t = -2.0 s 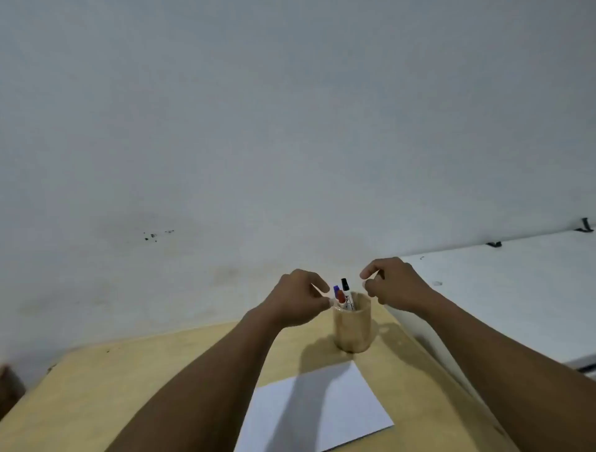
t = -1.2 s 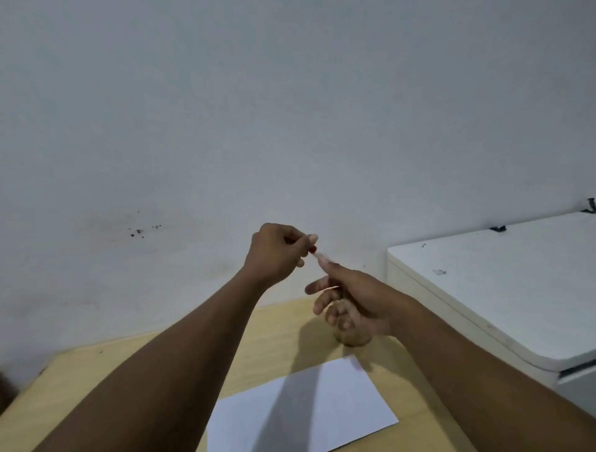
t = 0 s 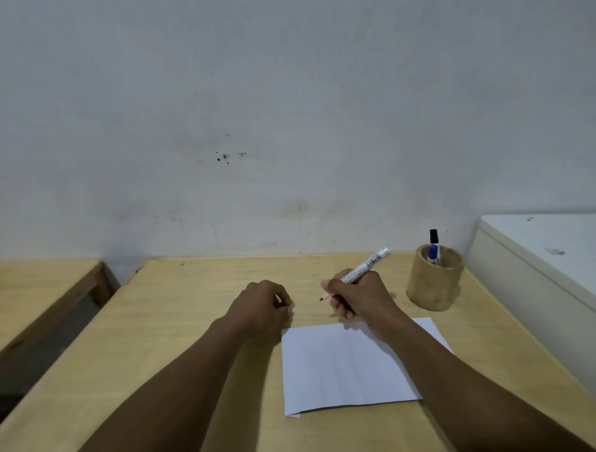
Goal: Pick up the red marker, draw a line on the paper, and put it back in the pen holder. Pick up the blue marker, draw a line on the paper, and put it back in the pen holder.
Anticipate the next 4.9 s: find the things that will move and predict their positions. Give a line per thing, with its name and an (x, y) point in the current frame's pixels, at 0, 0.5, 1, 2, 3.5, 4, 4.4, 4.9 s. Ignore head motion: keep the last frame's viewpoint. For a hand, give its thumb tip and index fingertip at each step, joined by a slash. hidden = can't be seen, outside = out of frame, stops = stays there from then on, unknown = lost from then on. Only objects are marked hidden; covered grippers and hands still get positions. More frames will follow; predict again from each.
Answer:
red marker: (358, 272) (323, 300) (316, 309) (397, 251) (456, 227) (458, 241) (457, 250) (456, 261)
blue marker: (432, 257) (432, 257) (432, 257) (432, 257) (432, 257) (446, 262) (429, 226) (357, 230)
red marker cap: (302, 277) (284, 308) (284, 308) (307, 271) (446, 205) (459, 219) (459, 235) (459, 255)
blue marker cap: (432, 252) (432, 252) (432, 252) (432, 252) (432, 252) (447, 257) (408, 193) (313, 223)
left hand: (289, 309)/(290, 309) (283, 329)/(277, 304) (286, 355)/(276, 308) (305, 269)/(305, 269) (463, 211)/(445, 194) (453, 268)/(444, 259) (415, 201)/(410, 203) (324, 222)/(323, 232)
right hand: (324, 284)/(333, 290) (296, 312)/(298, 317) (286, 322)/(293, 326) (373, 249)/(368, 254) (448, 238)/(453, 237) (451, 248)/(451, 252) (460, 213)/(457, 230) (349, 214)/(344, 225)

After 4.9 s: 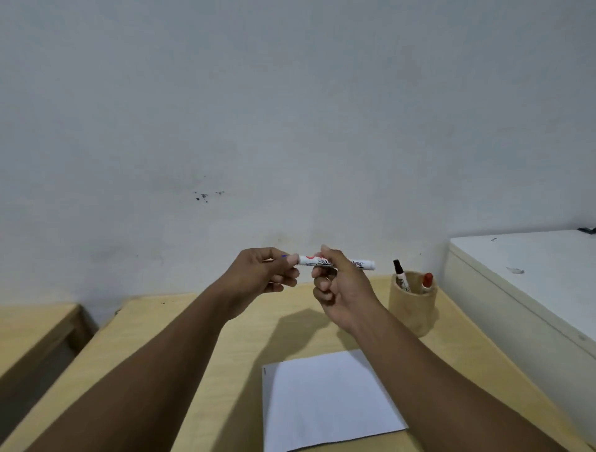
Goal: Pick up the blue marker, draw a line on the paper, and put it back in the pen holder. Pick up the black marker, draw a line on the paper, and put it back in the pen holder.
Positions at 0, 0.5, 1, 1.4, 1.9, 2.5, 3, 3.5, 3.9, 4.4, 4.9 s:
blue marker: (328, 263) (323, 318) (308, 347) (304, 348) (332, 315) (367, 273) (382, 269) (369, 236) (401, 261) (409, 281) (409, 281)
black marker: (402, 278) (402, 278) (402, 278) (402, 278) (402, 278) (402, 278) (402, 278) (402, 278) (402, 278) (399, 279) (371, 247)
blue marker cap: (286, 258) (247, 345) (251, 352) (251, 352) (251, 347) (315, 271) (342, 263) (338, 227) (384, 238) (409, 277) (409, 277)
black marker cap: (398, 267) (398, 267) (398, 267) (398, 267) (398, 267) (398, 267) (398, 267) (398, 267) (398, 267) (395, 269) (352, 229)
left hand: (296, 257)/(296, 266) (248, 354)/(248, 355) (265, 378)/(260, 344) (267, 393)/(261, 341) (257, 355)/(255, 356) (321, 271)/(321, 272) (351, 262)/(352, 264) (351, 225)/(352, 229) (399, 239)/(392, 240) (386, 267)/(396, 261) (356, 222)/(349, 229)
right hand: (319, 247)/(315, 259) (290, 331)/(293, 331) (273, 359)/(280, 362) (269, 363)/(276, 366) (295, 316)/(301, 318) (351, 267)/(344, 271) (374, 261)/(369, 265) (396, 227)/(385, 253) (437, 247)/(433, 250) (436, 258)/(426, 260) (358, 247)/(352, 271)

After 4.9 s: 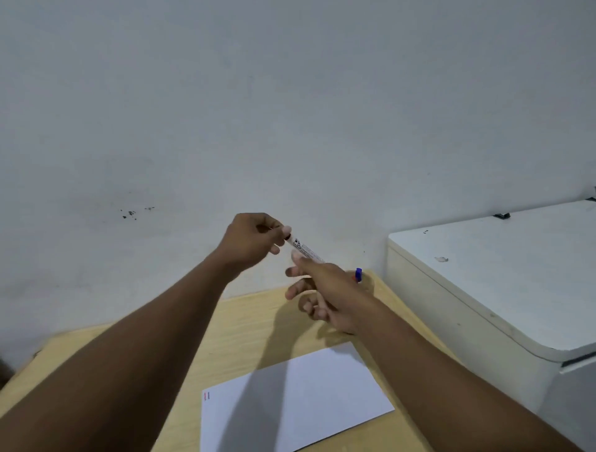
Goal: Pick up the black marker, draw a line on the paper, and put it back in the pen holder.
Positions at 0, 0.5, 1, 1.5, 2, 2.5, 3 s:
black marker: (305, 252) (240, 301) (253, 332) (243, 357) (266, 332) (306, 271) (315, 256)
black marker cap: (286, 236) (204, 312) (198, 349) (193, 382) (191, 365) (256, 286) (281, 266)
left hand: (289, 229)/(284, 236) (205, 308)/(198, 324) (187, 384)/(187, 381) (199, 403)/(195, 382) (199, 371)/(196, 372) (256, 287)/(258, 287) (281, 264)/(281, 271)
right hand: (291, 253)/(290, 278) (227, 291)/(225, 304) (224, 351)/(224, 355) (216, 380)/(220, 383) (236, 341)/(237, 346) (285, 272)/(280, 277) (291, 253)/(288, 266)

